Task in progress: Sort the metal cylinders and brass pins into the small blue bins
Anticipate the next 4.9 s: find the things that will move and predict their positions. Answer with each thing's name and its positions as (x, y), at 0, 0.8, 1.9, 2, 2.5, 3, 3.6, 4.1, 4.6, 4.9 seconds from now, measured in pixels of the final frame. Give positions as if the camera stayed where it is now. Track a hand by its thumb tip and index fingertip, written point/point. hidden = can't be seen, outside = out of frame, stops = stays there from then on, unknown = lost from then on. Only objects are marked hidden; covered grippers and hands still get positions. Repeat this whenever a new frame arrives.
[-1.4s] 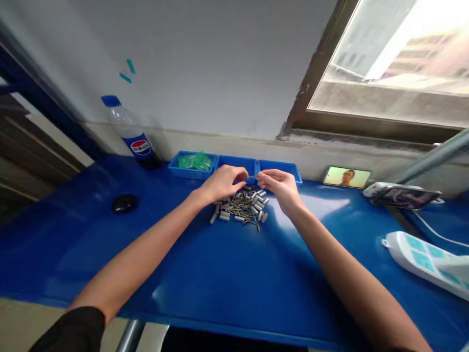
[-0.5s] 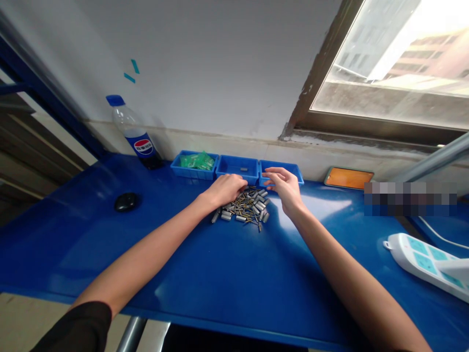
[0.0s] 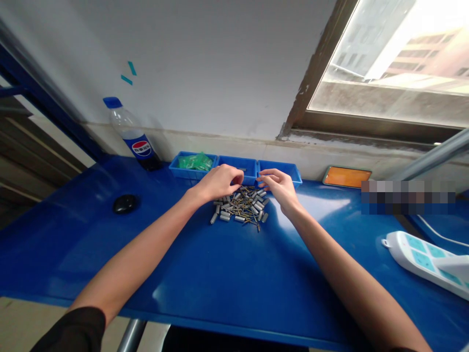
left hand: (237, 185)/(239, 187) (239, 188)/(240, 188) (246, 180)/(253, 177) (247, 179)/(254, 174) (249, 184)/(252, 179) (237, 190)/(243, 188) (235, 190)/(245, 189) (246, 182)/(248, 181) (255, 184)/(248, 182) (255, 182)/(249, 183)
right hand: (261, 177)/(259, 175) (246, 187)/(247, 186) (261, 179)/(258, 176) (259, 179)/(256, 177) (252, 181)/(252, 180) (266, 172)/(267, 169) (265, 174)/(264, 172) (259, 179)/(258, 176) (253, 182)/(251, 178) (254, 179)/(253, 177)

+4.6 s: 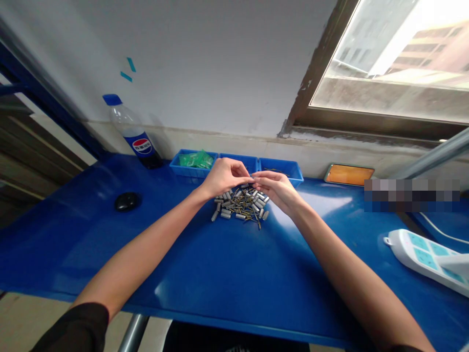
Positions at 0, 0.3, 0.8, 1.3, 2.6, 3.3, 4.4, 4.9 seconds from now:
left hand: (256, 182)/(250, 180) (256, 180)/(251, 180) (240, 191)/(244, 192) (239, 191)/(247, 188) (242, 170)/(243, 167) (239, 192)/(245, 189) (250, 176)/(249, 175) (242, 193)/(254, 195)
right hand: (254, 180)/(253, 176) (256, 177)/(254, 175) (269, 172)/(267, 165) (266, 173)/(263, 171) (254, 177)/(254, 177) (257, 174)/(256, 176) (259, 173)/(259, 172) (269, 168)/(269, 165)

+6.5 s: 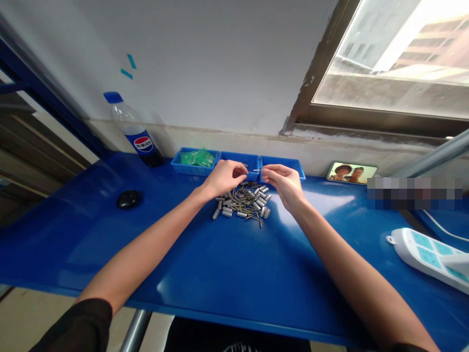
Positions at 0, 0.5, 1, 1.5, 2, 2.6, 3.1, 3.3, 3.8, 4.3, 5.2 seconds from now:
silver metal cylinder: hidden hidden (250, 177) (248, 171) (246, 166) stops
left hand: (247, 178)/(250, 176) (238, 185)/(242, 189) (252, 173)/(253, 172) (244, 168)/(248, 165) (246, 192)/(261, 191) (246, 184)/(255, 181) (254, 175)/(255, 164) (255, 175)/(254, 165) (248, 191)/(259, 190) (242, 190)/(252, 188) (255, 176)/(251, 173)
right hand: (262, 171)/(264, 168) (271, 169)/(271, 164) (255, 178)/(254, 178) (257, 180)/(255, 178) (265, 173)/(263, 172) (263, 173)/(262, 174) (255, 180)/(254, 177) (257, 178)/(257, 174) (273, 167)/(273, 163) (271, 170)/(271, 166) (256, 175)/(256, 173)

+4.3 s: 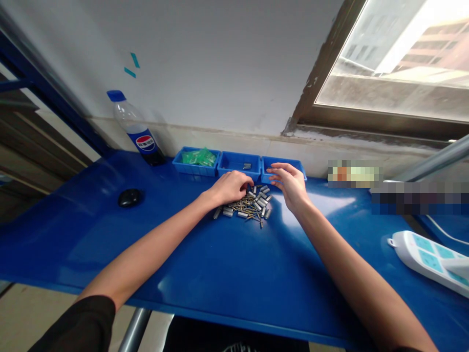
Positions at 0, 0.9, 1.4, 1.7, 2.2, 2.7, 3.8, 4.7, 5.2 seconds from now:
left hand: (243, 190)/(253, 188) (256, 176)/(252, 173) (249, 191)/(259, 190) (244, 188)/(252, 189) (250, 177)/(259, 176) (256, 177)/(254, 176) (244, 185)/(254, 183) (255, 175)/(255, 171) (256, 175)/(254, 172)
right hand: (273, 170)/(272, 166) (258, 176)/(257, 173) (273, 166)/(273, 162) (272, 167)/(270, 165) (270, 170)/(268, 167) (259, 175)/(259, 173) (272, 169)/(270, 166) (262, 171)/(260, 173) (258, 175)/(258, 174)

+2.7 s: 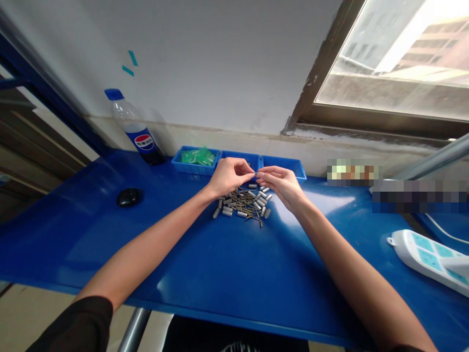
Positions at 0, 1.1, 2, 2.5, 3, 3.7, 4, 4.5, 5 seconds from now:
left hand: (255, 176)/(254, 175) (243, 184)/(253, 183) (254, 174)/(255, 171) (255, 174)/(254, 171) (247, 190)/(255, 189) (251, 180)/(258, 173) (254, 174)/(257, 162) (253, 175)/(256, 169) (254, 192)/(266, 191)
right hand: (258, 174)/(258, 172) (271, 168)/(269, 165) (262, 170)/(260, 172) (258, 174)/(258, 173) (270, 168)/(270, 164) (267, 171)/(266, 168) (260, 170)/(259, 171) (261, 173)/(261, 170) (276, 163)/(277, 160)

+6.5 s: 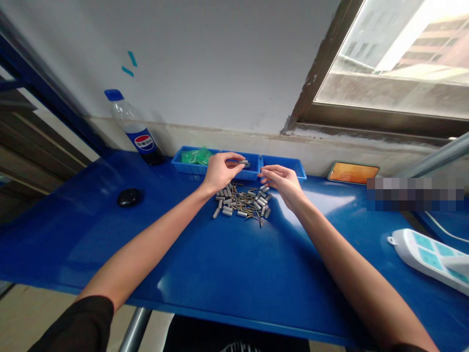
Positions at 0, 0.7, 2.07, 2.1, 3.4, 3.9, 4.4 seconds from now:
left hand: (246, 165)/(246, 161) (249, 190)/(258, 191) (249, 193)/(253, 195) (249, 193)/(252, 195) (242, 169)/(246, 168) (243, 188)/(252, 186) (252, 186)/(259, 176)
right hand: (262, 171)/(261, 170) (269, 166)/(267, 167) (267, 168)/(265, 169) (266, 168)/(265, 169) (263, 188)/(265, 189) (259, 186)/(261, 191) (258, 189)/(255, 183)

